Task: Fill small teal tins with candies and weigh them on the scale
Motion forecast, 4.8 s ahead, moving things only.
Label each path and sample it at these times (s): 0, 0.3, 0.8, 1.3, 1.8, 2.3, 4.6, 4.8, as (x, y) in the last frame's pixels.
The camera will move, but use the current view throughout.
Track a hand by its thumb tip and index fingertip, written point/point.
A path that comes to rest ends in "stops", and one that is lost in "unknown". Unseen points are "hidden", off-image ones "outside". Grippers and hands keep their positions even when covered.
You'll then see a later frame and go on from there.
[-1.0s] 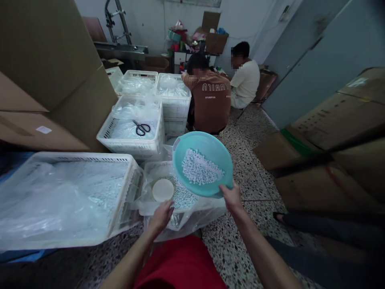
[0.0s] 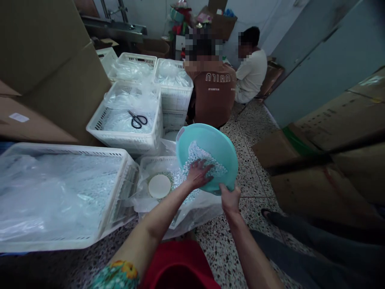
teal plastic basin: (208, 158) (209, 160) (208, 159) (219, 154) (212, 169) (199, 152) hidden (211, 152)
left hand: (211, 178)/(211, 167) (201, 178)/(201, 175) (205, 176)/(202, 171) (178, 177)/(178, 174) (155, 188)/(155, 187) (152, 188)/(153, 188) (187, 175)/(188, 173) (180, 177)/(181, 173)
right hand: (221, 184)/(228, 174) (222, 186)/(229, 177) (220, 184)/(226, 176) (229, 180)/(231, 179) (220, 184)/(222, 184) (218, 177)/(220, 173) unknown

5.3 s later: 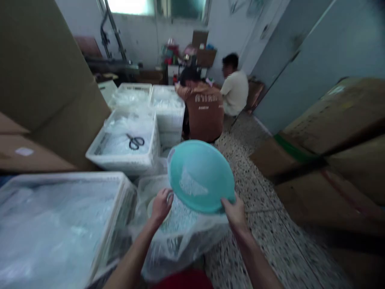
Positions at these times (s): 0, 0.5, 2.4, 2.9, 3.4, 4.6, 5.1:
teal plastic basin: (201, 177) (201, 173) (205, 177) (224, 181) (189, 189) (179, 194) (182, 189)
left hand: (171, 194)/(173, 193) (170, 186)/(171, 187) (191, 189)/(192, 188) (184, 200)/(181, 196) (164, 201)/(164, 192) (150, 182)/(149, 177) (150, 177)/(150, 169)
right hand: (218, 193)/(219, 185) (228, 193)/(226, 183) (227, 200)/(230, 187) (232, 204)/(236, 204) (221, 215)/(217, 211) (206, 216)/(205, 210) (203, 215)/(204, 211)

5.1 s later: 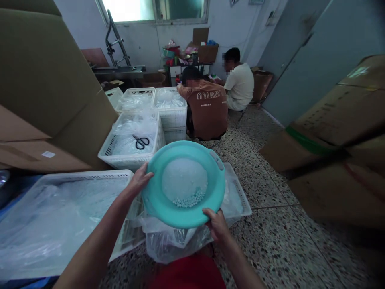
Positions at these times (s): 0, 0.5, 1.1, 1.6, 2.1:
teal plastic basin: (183, 184) (183, 180) (187, 169) stops
left hand: (153, 173)/(154, 166) (153, 162)/(153, 153) (197, 187)/(199, 183) (183, 183)/(185, 182) (195, 189)/(192, 184)
right hand: (203, 208)/(205, 204) (203, 202)/(201, 197) (200, 200)/(201, 193) (199, 200)/(201, 194) (196, 197)/(198, 191)

